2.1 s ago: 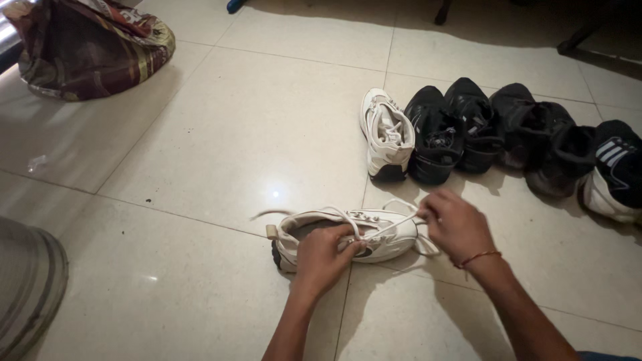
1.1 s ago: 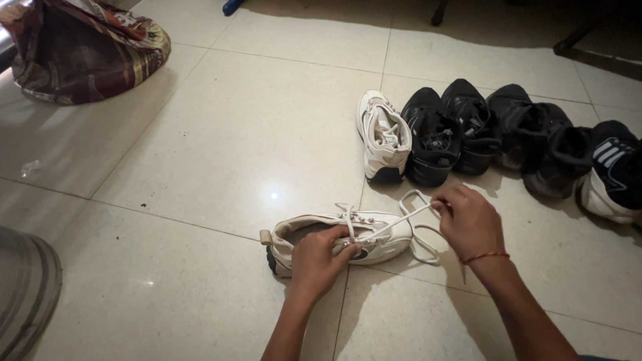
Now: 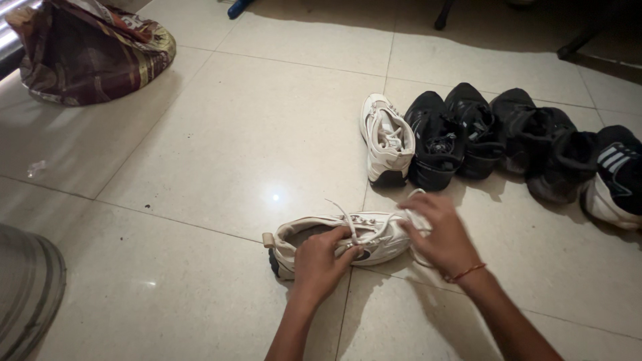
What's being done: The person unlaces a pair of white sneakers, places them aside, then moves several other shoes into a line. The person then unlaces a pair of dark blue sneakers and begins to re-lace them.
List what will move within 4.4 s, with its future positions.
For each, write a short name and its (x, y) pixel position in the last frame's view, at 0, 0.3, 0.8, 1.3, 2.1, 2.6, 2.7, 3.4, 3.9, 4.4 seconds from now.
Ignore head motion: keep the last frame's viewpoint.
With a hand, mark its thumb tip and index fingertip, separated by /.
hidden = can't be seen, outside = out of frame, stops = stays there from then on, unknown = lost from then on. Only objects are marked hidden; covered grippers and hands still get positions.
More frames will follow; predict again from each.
white shoelace: (409, 217) (412, 220) (416, 223) (423, 225) (419, 207) (440, 219) (442, 195) (413, 183) (383, 218) (360, 249)
left hand: (362, 249)/(353, 232) (361, 250)/(352, 234) (363, 248)/(355, 233) (362, 246)/(352, 237) (245, 204)/(267, 219) (435, 225)/(417, 190) (430, 209)/(425, 193) (393, 197)/(393, 171) (388, 237)/(384, 189) (311, 277)/(327, 214)
right hand: (400, 223)/(399, 208) (374, 248)/(375, 240) (420, 216)/(421, 214) (431, 203)/(434, 202) (471, 204)/(473, 196) (440, 222)/(429, 213) (440, 195)/(432, 190) (450, 182)/(439, 165) (372, 244)/(372, 180) (361, 261)/(361, 250)

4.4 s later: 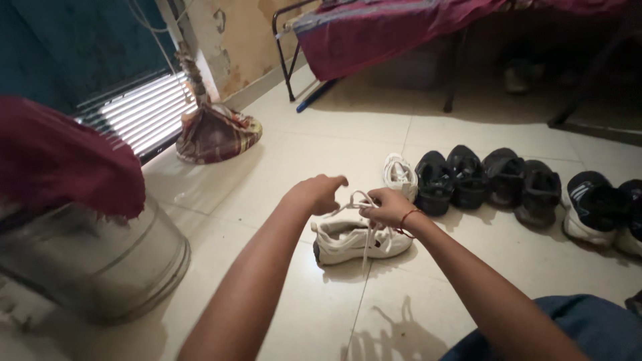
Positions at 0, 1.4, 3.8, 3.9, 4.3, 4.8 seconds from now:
white sneaker with black swoosh: (359, 242) (359, 242) (329, 210) (331, 208) (334, 205) (340, 211)
white shoelace: (363, 209) (424, 160) (330, 184) (334, 182) (353, 181) (345, 181)
left hand: (336, 207)/(346, 184) (360, 167)/(377, 136) unknown
right hand: (363, 212)/(365, 212) (431, 159)/(426, 149) (344, 187)/(348, 188) (348, 184)/(350, 184) (355, 187)/(356, 181) (347, 188)/(347, 187)

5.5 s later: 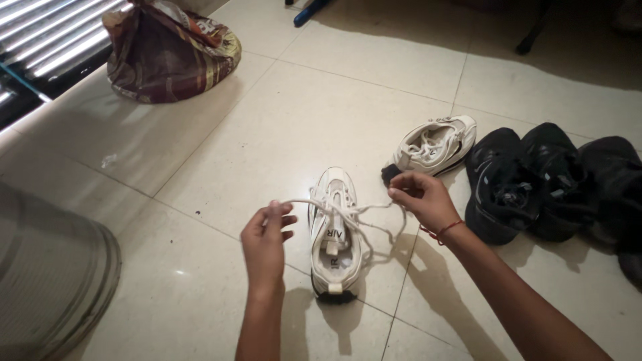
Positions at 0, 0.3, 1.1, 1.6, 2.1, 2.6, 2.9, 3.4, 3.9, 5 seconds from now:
white sneaker with black swoosh: (335, 234) (335, 234) (335, 234) (335, 234) (342, 241) (339, 236) (343, 240) (302, 154) (279, 181) (312, 246)
white shoelace: (353, 213) (351, 213) (376, 224) (410, 257) (454, 254) stops
left hand: (282, 201)/(295, 206) (349, 219)/(354, 220) (383, 257)/(345, 209) (421, 285)/(410, 258) (328, 244)/(315, 221) (324, 239)/(319, 219) (343, 220)/(345, 221) (278, 162)/(310, 149) (238, 181)/(266, 163) (299, 191)/(319, 193)
right hand: (391, 192)/(393, 184) (366, 229)/(364, 201) (380, 224)/(375, 215) (410, 237)/(404, 231) (365, 231)/(366, 203) (347, 229)/(344, 214) (344, 180)/(351, 182) (378, 221)/(371, 220) (396, 202)/(382, 203) (318, 248)/(324, 200)

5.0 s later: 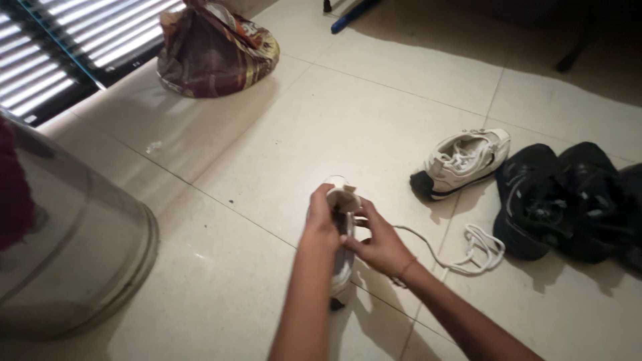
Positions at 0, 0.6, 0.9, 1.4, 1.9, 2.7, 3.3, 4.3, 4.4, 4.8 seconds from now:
white sneaker with black swoosh: (339, 239) (352, 256) (352, 255) (354, 254) (353, 252) (355, 257) (357, 255) (356, 251) (350, 241) (358, 230)
white shoelace: (476, 253) (476, 253) (476, 253) (476, 253) (476, 253) (476, 253) (476, 253) (463, 245) (456, 242) (443, 243)
left hand: (331, 186)/(350, 189) (347, 247)/(335, 221) (342, 247)/(340, 224) (335, 250)/(340, 232) (331, 247)/(340, 226) (345, 264)/(350, 238) (362, 265)/(363, 245) (334, 245)/(341, 230) (336, 239)/(338, 215) (349, 242)/(348, 208)
right hand: (346, 239)/(355, 196) (366, 234)/(352, 219) (361, 238)/(358, 219) (367, 247)/(359, 233) (370, 253)/(357, 231) (379, 254)/(363, 235) (401, 234)/(401, 218) (484, 239)/(490, 222) (470, 247)/(480, 231) (458, 254)/(458, 251)

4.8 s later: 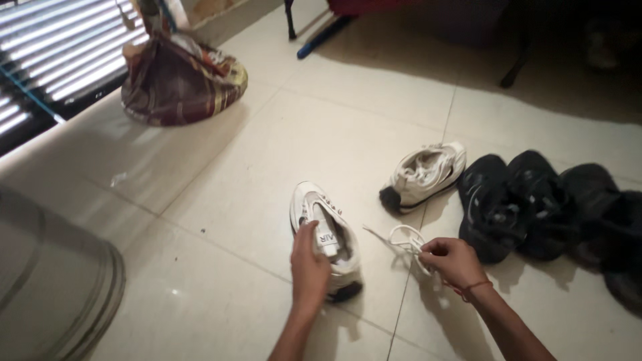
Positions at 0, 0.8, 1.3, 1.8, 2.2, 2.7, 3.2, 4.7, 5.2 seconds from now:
white sneaker with black swoosh: (326, 241) (342, 172) (357, 175) (364, 144) (364, 144) (364, 144) (364, 144) (364, 144) (356, 141)
white shoelace: (409, 246) (340, 153) (352, 163) stops
white sneaker with black swoosh: (424, 176) (424, 176) (424, 176) (424, 176) (424, 176) (424, 176) (424, 176) (424, 176) (398, 167)
left hand: (318, 254)/(314, 220) (332, 177)/(337, 153) (354, 169)/(349, 150) (397, 191)/(402, 165) (390, 188)/(392, 174) (380, 193)/(382, 180) (421, 168)/(445, 117) (370, 211)/(393, 166) (354, 208)/(380, 170)
right hand: (423, 254)/(424, 251) (344, 178)/(344, 173) (382, 166)/(385, 150) (463, 186)/(488, 174) (466, 191)/(482, 188) (461, 176)/(483, 171) (562, 210)/(607, 167) (449, 200)/(465, 165) (378, 198)/(383, 184)

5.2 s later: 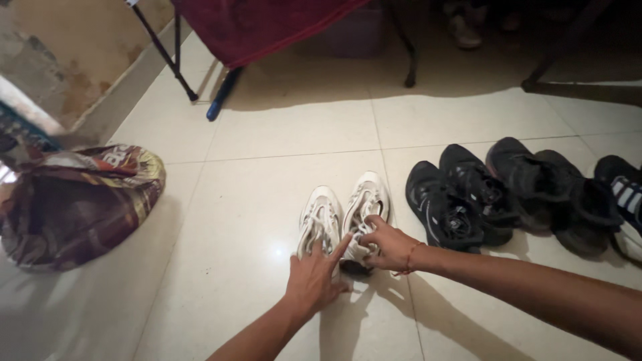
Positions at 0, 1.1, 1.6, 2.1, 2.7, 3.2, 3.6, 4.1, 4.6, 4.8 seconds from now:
white sneaker with black swoosh: (319, 231) (157, 241) (164, 248) (164, 248) (164, 248) hidden hidden hidden hidden hidden
white sneaker with black swoosh: (365, 221) (195, 221) (202, 212) (202, 212) (202, 212) (202, 212) (202, 212) (202, 212) hidden hidden
black sneaker: (441, 209) (446, 216) (292, 227) (234, 219) (231, 208) (245, 211) stops
black sneaker: (478, 194) (480, 190) (334, 202) (275, 195) (272, 195) (267, 198) stops
dark grey sneaker with reddish sole: (524, 183) (524, 183) (524, 183) (523, 183) (344, 185) (308, 183) (300, 196) stops
dark grey sneaker with reddish sole: (577, 201) (577, 201) (577, 201) (568, 190) (391, 180) (359, 187) (348, 186) stops
black sneaker with white stripes: (622, 196) (622, 196) (622, 196) (622, 196) (622, 196) (639, 203) (635, 200) (459, 177) (392, 178) (392, 178)
black sneaker with white stripes: outside outside outside outside outside outside outside (500, 173) (427, 173) (427, 173)
left hand: (345, 294)/(353, 240) (191, 262)/(173, 233) (282, 271)/(269, 216) (252, 256)/(244, 207) (289, 226)/(275, 216) (360, 212)/(358, 179) (468, 239)/(477, 196) (384, 227)/(384, 191) (388, 208)/(388, 176) (471, 212)/(473, 175)
right hand: (364, 268)/(361, 248) (485, 260)/(471, 224) (308, 265)/(309, 243) (537, 213)/(543, 178) (364, 205)/(361, 195) (629, 211)/(619, 193) outside (463, 207)/(472, 192) (481, 194)/(475, 166) (639, 207)/outside

